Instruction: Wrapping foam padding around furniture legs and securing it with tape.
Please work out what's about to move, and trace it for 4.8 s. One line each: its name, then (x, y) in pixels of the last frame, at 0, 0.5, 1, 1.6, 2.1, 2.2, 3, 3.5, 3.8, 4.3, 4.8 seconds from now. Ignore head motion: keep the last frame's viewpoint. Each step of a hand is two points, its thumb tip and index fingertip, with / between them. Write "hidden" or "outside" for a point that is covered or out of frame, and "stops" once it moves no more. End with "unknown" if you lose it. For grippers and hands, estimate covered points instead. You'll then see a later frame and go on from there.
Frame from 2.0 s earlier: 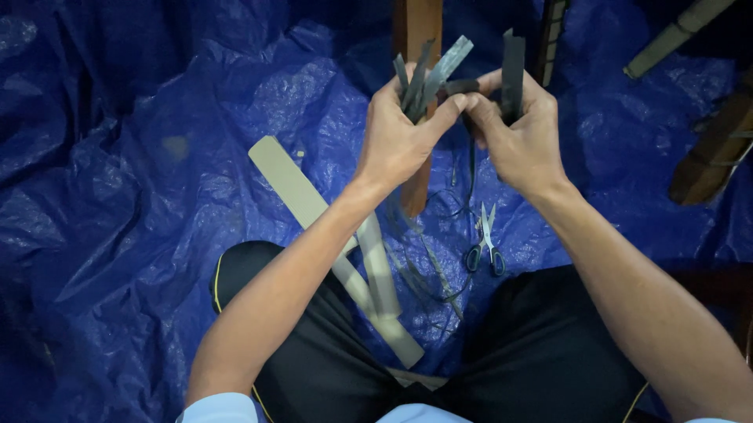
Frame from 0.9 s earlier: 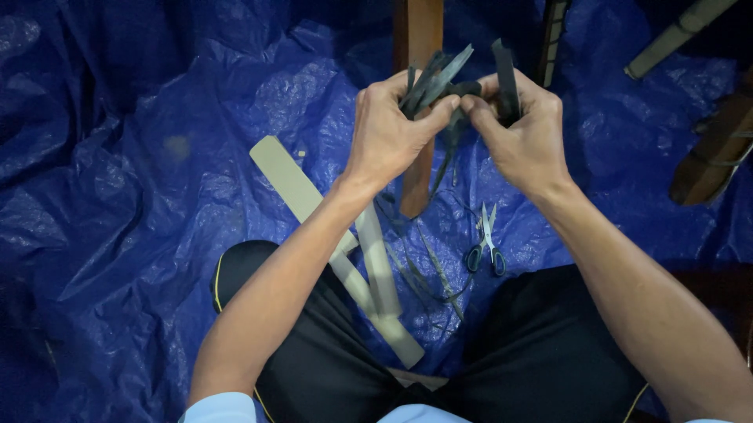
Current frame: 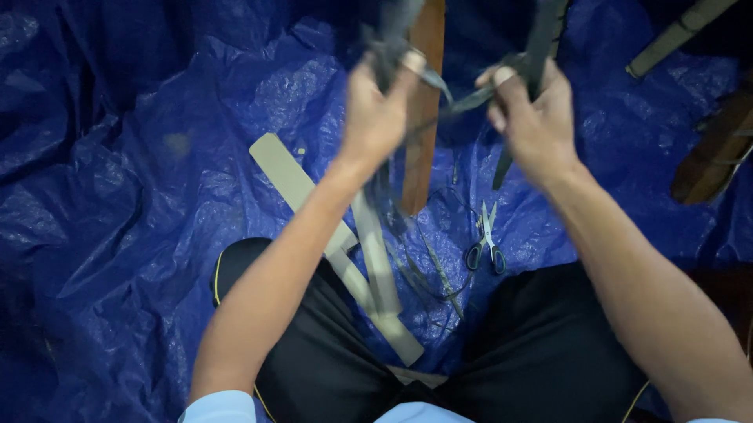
bundle of dark plastic strips: (388, 56) (166, 93) (197, 20) (464, 91) (428, 71) (429, 72) (424, 73) (426, 75) (430, 76) stops
single dark plastic strip: (532, 71) (663, 65) (602, 65) (539, 79) (499, 96) (487, 101) (466, 115) stops
left hand: (419, 58)/(414, 59) (126, 69)/(141, 62) outside/(232, 14) (499, 111)/(493, 104) (461, 72)/(462, 77) (475, 84)/(479, 89) (471, 99)/(465, 91) (467, 99)/(451, 91) (471, 99)/(452, 91) (467, 98)/(452, 88) (466, 100)/(450, 99)
right hand: (495, 70)/(492, 80) (658, 48)/(664, 52) (563, 48)/(587, 49) (491, 77)/(492, 81) (497, 72)/(473, 114) (483, 86)/(460, 130) (469, 99)/(476, 97) (477, 94)/(486, 86) (478, 87)/(486, 82) (473, 93)/(483, 99) (470, 96)/(484, 103)

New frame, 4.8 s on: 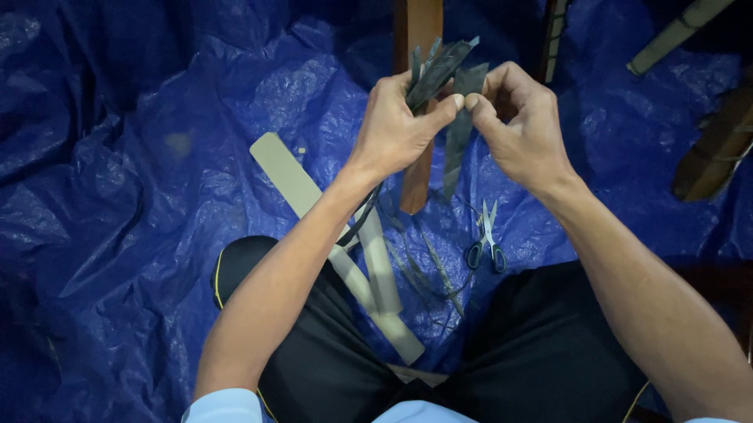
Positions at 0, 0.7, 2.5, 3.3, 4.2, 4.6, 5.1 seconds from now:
curved beige padding sleeve: (375, 254) (375, 254) (375, 254) (369, 226) (356, 218) (379, 208) (384, 195)
bundle of dark plastic strips: (428, 80) (285, 45) (505, 172) (440, 194) (560, 145) (498, 172) (493, 179)
single dark plastic strip: (462, 115) (503, 58) hidden hidden hidden hidden (442, 223)
left hand: (462, 101)/(446, 101) (308, 13)/(302, 26) unknown
right hand: (466, 97)/(480, 104) (600, 42)/(601, 46) (575, 68)/(564, 98) (428, 208)/(432, 214) (582, 183)/(609, 152) (473, 191)/(471, 194) (447, 210)/(446, 213)

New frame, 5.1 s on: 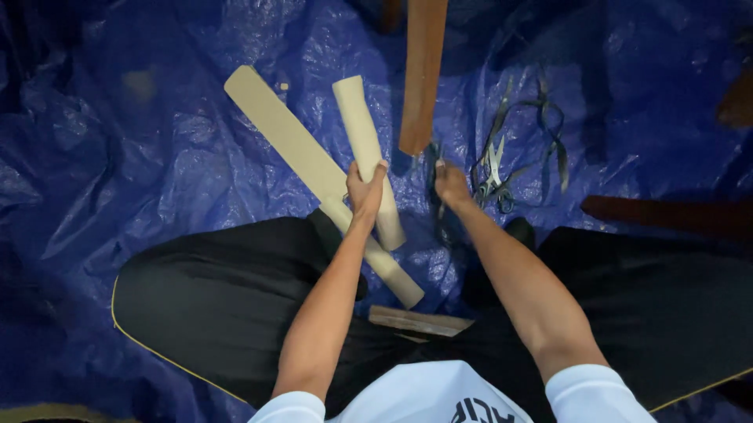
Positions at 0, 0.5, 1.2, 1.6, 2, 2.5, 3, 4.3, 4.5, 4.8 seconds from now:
curved beige padding sleeve: (368, 161) (359, 53) outside (405, 12) (404, 38) (401, 3) outside outside outside outside
single dark plastic strip: (437, 176) (514, 44) outside outside outside outside outside outside outside outside
left hand: (384, 162)/(375, 159) (361, 61)/(360, 57) (420, 14)/outside outside outside outside outside outside outside outside
right hand: (441, 162)/(441, 164) (503, 50)/(502, 64) outside outside outside outside outside outside outside outside

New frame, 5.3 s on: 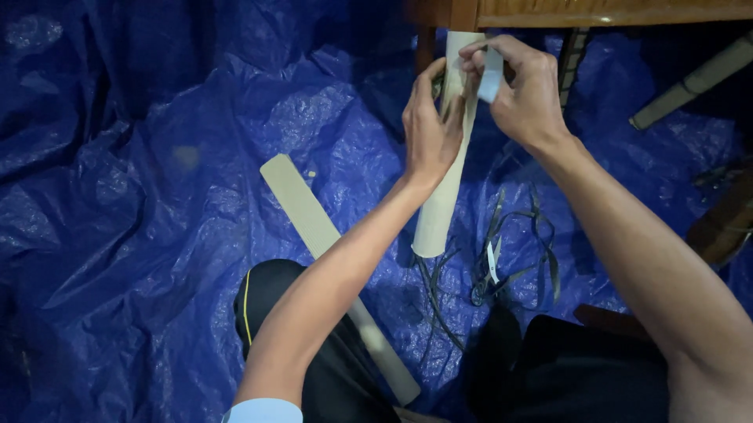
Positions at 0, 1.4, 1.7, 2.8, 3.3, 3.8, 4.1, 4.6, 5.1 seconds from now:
single dark plastic strip: (485, 71) (482, 72) (473, 78) (441, 56) (463, 61) (469, 66) (465, 61) (467, 66) (463, 54)
left hand: (461, 92)/(441, 59) (448, 80)/(441, 69) (451, 87)/(444, 79) (475, 129)/(435, 90) (471, 94)/(434, 61) (468, 71)/(463, 56) (459, 57)/(453, 65) (467, 54)/(473, 57) (440, 44)/(443, 37)
right hand: (481, 59)/(472, 60) (486, 61)/(484, 69) (484, 69)/(483, 66) (462, 55)/(454, 68) (484, 56)/(478, 76) (482, 71)/(483, 66) (478, 68)/(485, 64) (485, 68)/(490, 64) (485, 59)/(492, 59)

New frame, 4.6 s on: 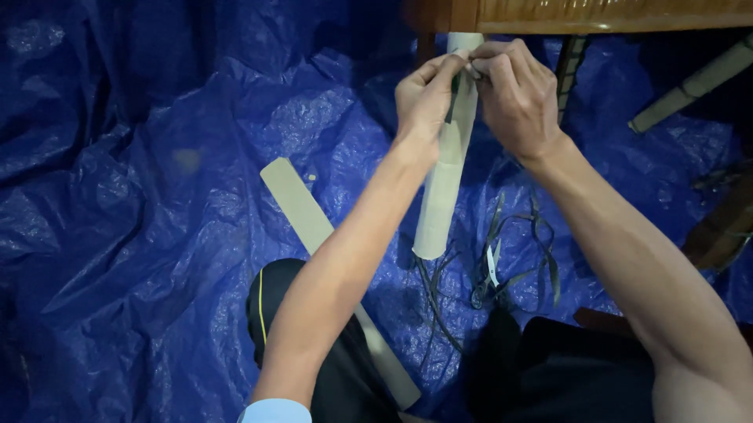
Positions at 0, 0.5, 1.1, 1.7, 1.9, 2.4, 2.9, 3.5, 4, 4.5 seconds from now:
single dark plastic strip: (461, 68) (457, 56) (458, 61) (459, 62) (462, 61) (464, 56) stops
left hand: (461, 55)/(468, 59) (435, 46)/(438, 39) (410, 40)/(418, 40) (434, 58)/(439, 47) (438, 51)/(448, 44) (465, 62)/(467, 48) (454, 66)/(467, 51) (456, 72)/(462, 51) (467, 60)/(458, 54) (463, 52)/(453, 56)
right hand: (479, 70)/(483, 66) (478, 61)/(485, 61) (513, 73)/(514, 75) (482, 70)/(478, 66) (485, 63)/(483, 65) (476, 84)/(472, 73) (479, 72)/(479, 68) (477, 55)/(483, 53) (478, 59)/(484, 51) (470, 78)/(477, 67)

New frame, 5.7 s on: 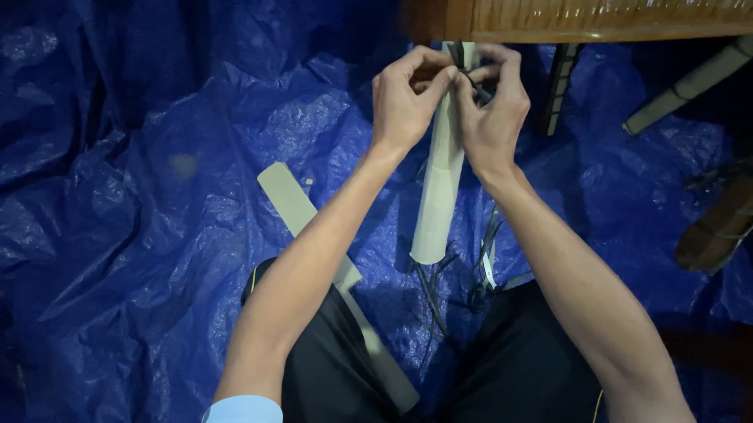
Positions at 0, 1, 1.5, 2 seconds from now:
right hand: (458, 74)/(481, 54) (466, 72)/(475, 72) (466, 73)/(481, 74) (469, 78)/(478, 66)

